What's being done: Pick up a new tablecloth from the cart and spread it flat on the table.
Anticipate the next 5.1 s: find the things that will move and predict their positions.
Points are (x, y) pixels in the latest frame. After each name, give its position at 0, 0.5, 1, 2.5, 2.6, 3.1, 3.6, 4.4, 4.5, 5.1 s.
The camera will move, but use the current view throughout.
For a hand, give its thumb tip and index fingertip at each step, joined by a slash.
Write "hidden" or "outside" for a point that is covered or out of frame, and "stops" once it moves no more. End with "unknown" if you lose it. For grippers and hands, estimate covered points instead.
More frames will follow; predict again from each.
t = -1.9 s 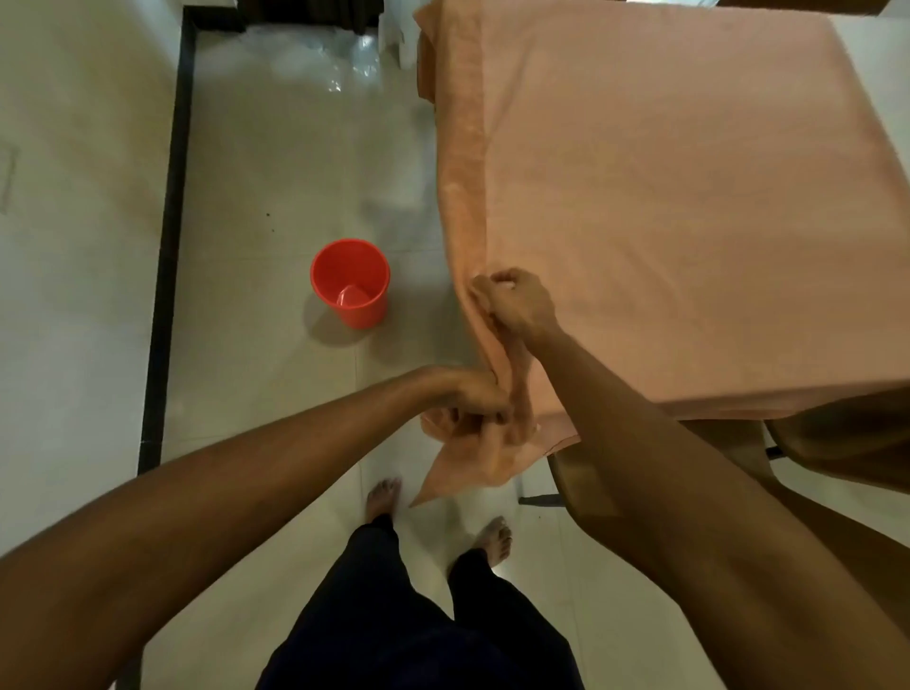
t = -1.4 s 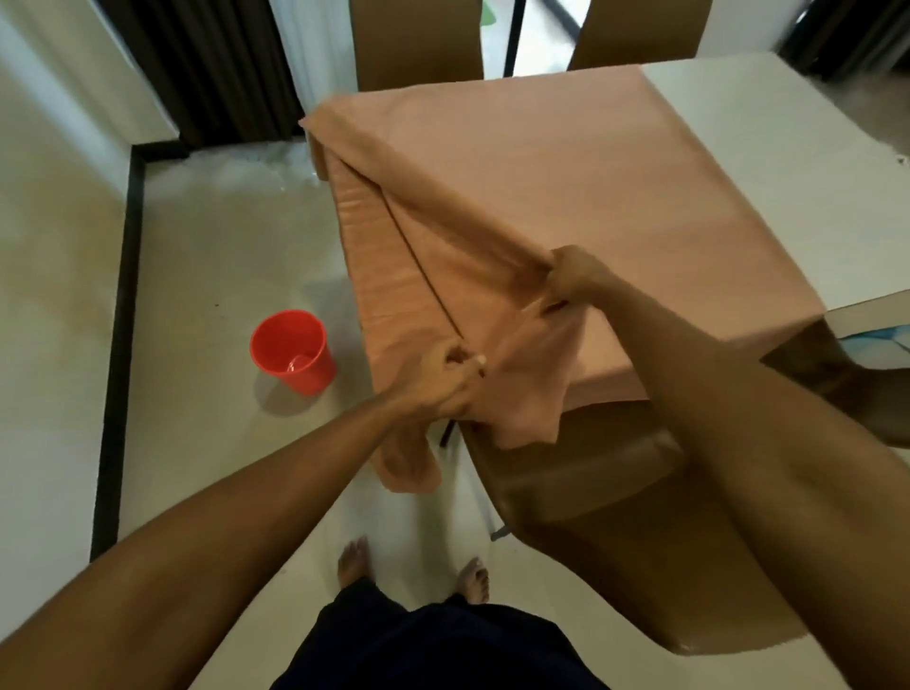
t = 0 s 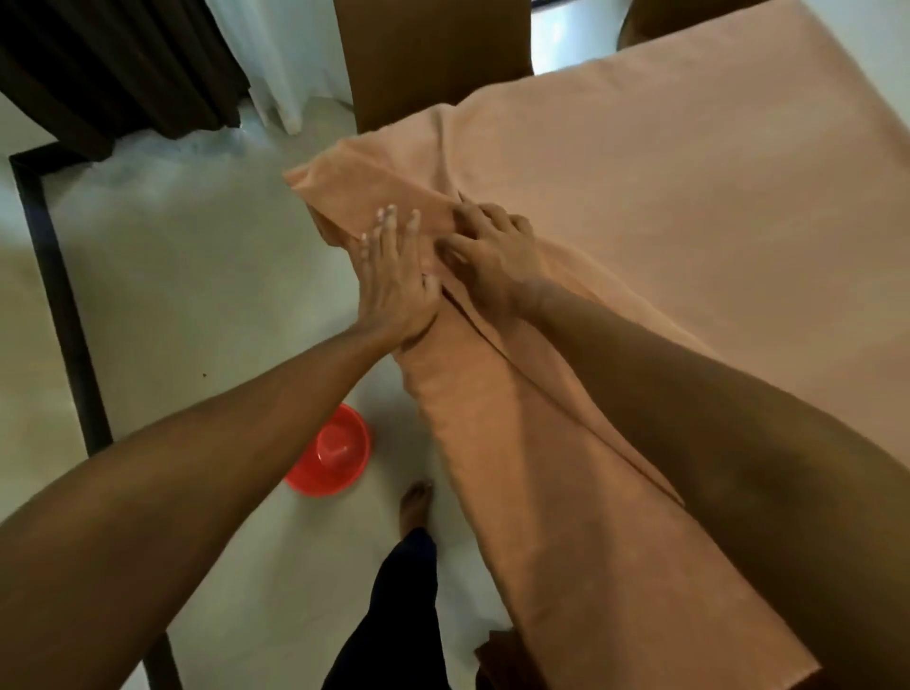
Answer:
peach-orange tablecloth: (626, 306) (604, 279) (610, 281) (661, 290) (675, 293) (732, 376) (795, 403) (848, 425) (889, 445) outside
left hand: (426, 271)/(408, 211) (412, 186)/(394, 149) (420, 171)/(388, 135) (562, 304)/(549, 268) (605, 360)/(587, 320) (671, 454)/(639, 403) (758, 567)/(719, 508) (855, 547)/(793, 491) (855, 549)/(789, 496) outside
right hand: (452, 258)/(443, 243) (428, 192)/(429, 157) (470, 114)/(472, 87) (569, 310)/(579, 282) (623, 344)/(637, 313) (730, 529)/(724, 479) (909, 547)/(894, 500) outside outside outside

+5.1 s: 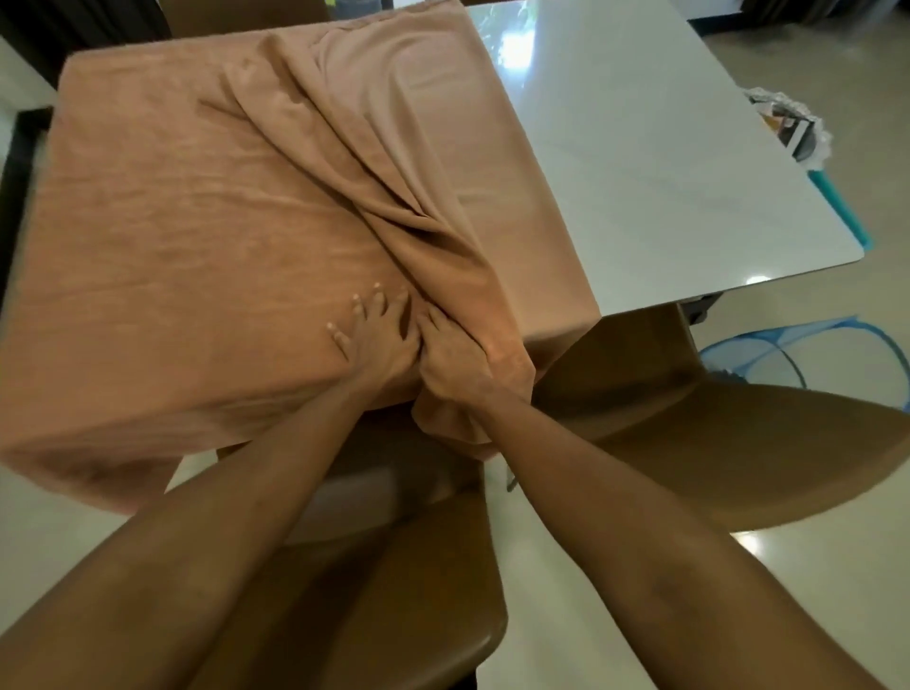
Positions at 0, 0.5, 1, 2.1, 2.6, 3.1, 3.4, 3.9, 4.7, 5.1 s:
peach-orange tablecloth: (313, 228) (328, 216) (383, 198) (373, 158) (413, 155) (420, 162) (432, 154) (464, 168) (557, 173) (543, 170)
left hand: (416, 323)/(402, 292) (440, 308)/(396, 280) (438, 312)/(393, 279) (434, 142)/(410, 117) (438, 123)/(417, 108) (439, 120)/(418, 108) (439, 121)/(417, 110) (564, 225)/(548, 216) (575, 232)/(542, 211) (572, 234)/(538, 214)
right hand: (416, 344)/(417, 310) (560, 270)/(568, 242) (610, 260)/(605, 241) (464, 123)/(457, 99) (524, 57)/(527, 39) (570, 84)/(581, 74) (531, 155)/(531, 141) (576, 224)/(564, 215) (763, 203)/(754, 183) (724, 233)/(715, 207)

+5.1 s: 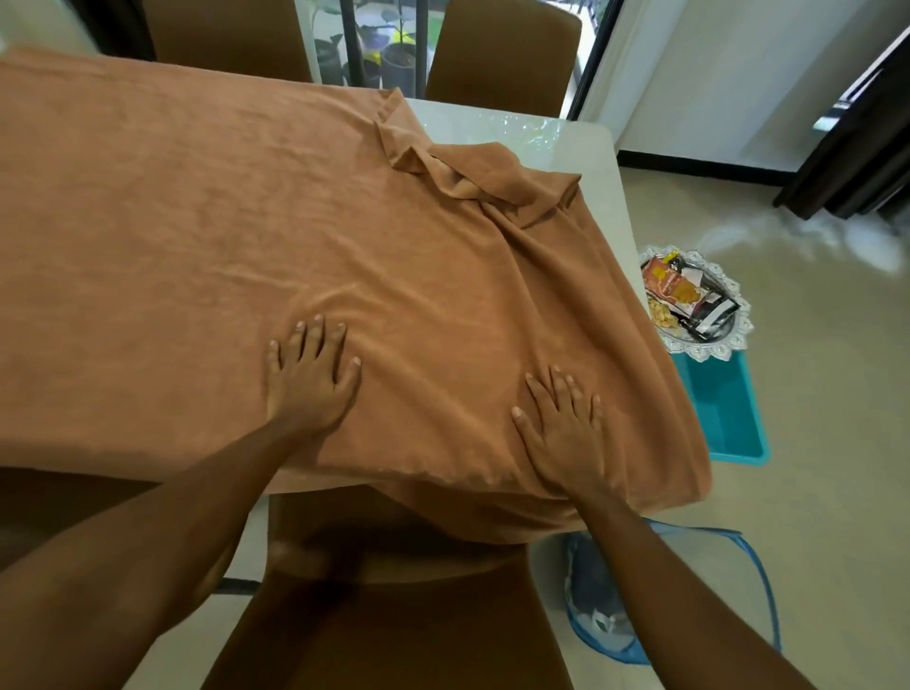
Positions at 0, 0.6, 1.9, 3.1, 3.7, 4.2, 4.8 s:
peach-orange tablecloth: (327, 285) (366, 284) (387, 280) (407, 232) (416, 224) (447, 220) (454, 218)
left hand: (353, 359)/(336, 325) (359, 350)/(337, 324) (522, 340)/(494, 308) (491, 212)/(471, 206) (495, 222)/(467, 210) (527, 191)/(512, 175) (583, 176)/(558, 158)
right hand: (521, 409)/(532, 374) (592, 302)/(603, 274) (558, 325)/(543, 307) (560, 200)/(556, 206) (562, 177)/(552, 174) (563, 193)/(558, 176) (588, 150)/(599, 140)

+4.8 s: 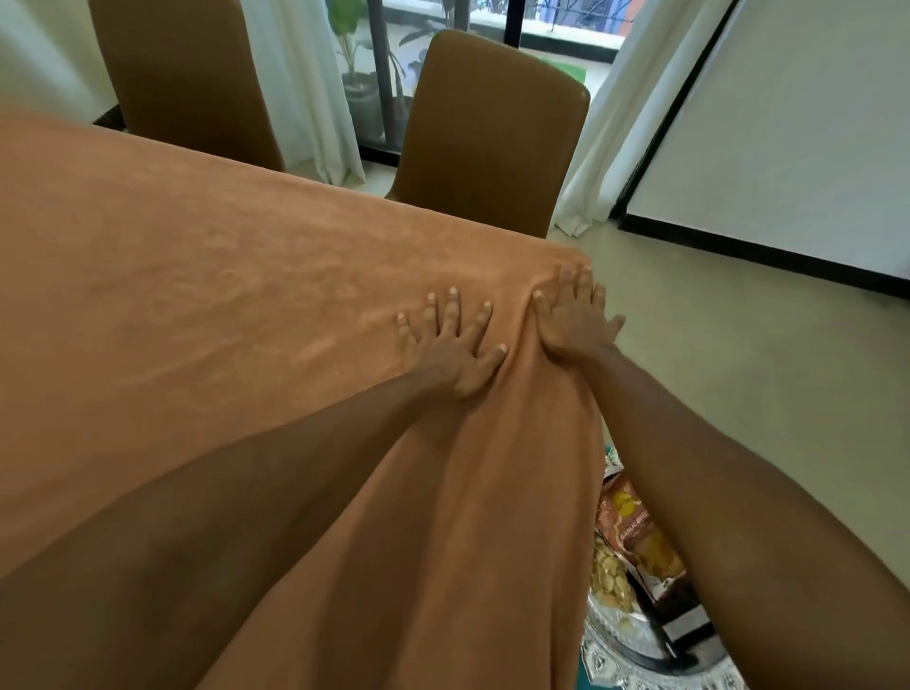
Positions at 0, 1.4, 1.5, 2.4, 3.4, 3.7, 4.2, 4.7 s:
peach-orange tablecloth: (291, 377) (231, 434) (210, 452) outside outside outside outside outside
left hand: (505, 342)/(485, 299) (413, 513)/(415, 455) (401, 567)/(402, 501) outside outside outside outside outside
right hand: (540, 291)/(570, 271) (467, 363)/(503, 325) (467, 368)/(507, 333) outside outside outside outside outside

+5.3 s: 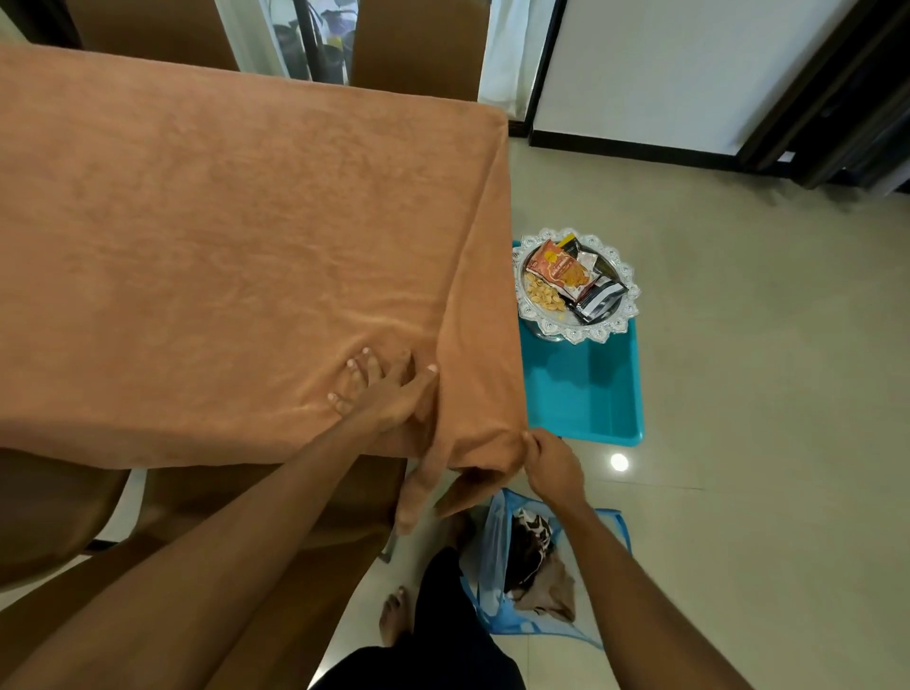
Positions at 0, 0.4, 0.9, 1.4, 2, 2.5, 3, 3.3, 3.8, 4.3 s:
peach-orange tablecloth: (256, 270) (263, 266) (261, 262) (279, 248) (244, 252) (219, 258) (287, 217) (329, 199) (359, 191) (333, 199)
left hand: (431, 373)/(403, 353) (436, 402)/(409, 356) (434, 398)/(410, 354) (413, 366)/(398, 330) (399, 384)/(385, 345) (375, 360)/(358, 326) (409, 218)/(391, 198) (428, 159)/(411, 141) (443, 126)/(426, 107) (425, 168)/(421, 152)
right hand: (528, 432)/(526, 451) (496, 417)/(473, 433) unknown

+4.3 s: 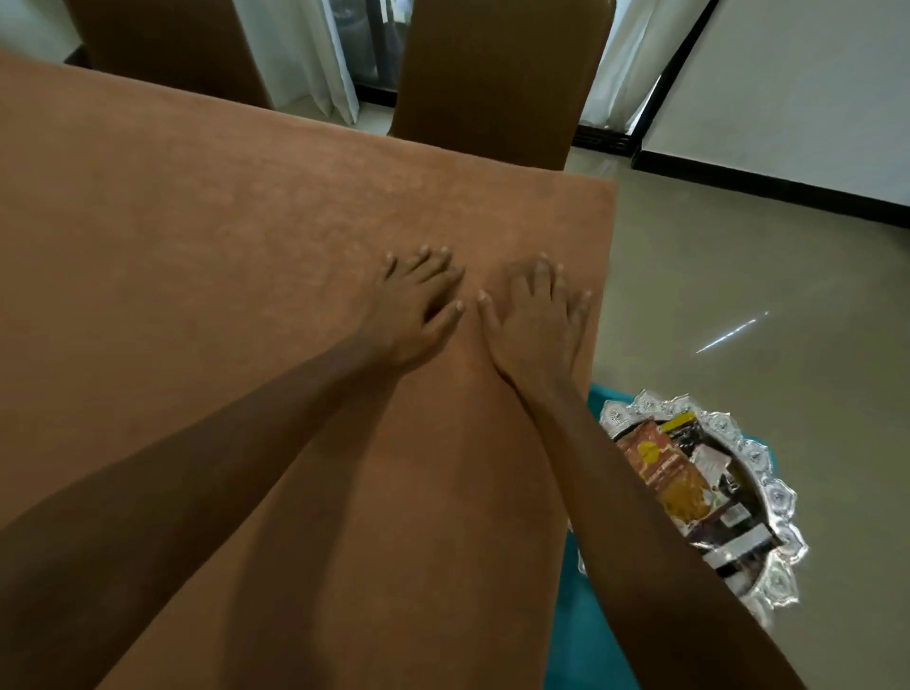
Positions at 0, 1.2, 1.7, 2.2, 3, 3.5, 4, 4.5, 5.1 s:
peach-orange tablecloth: (299, 349) outside outside outside outside outside outside outside outside
left hand: (458, 304)/(459, 268) outside outside outside outside outside outside outside outside
right hand: (485, 297)/(513, 271) outside outside outside outside outside outside outside outside

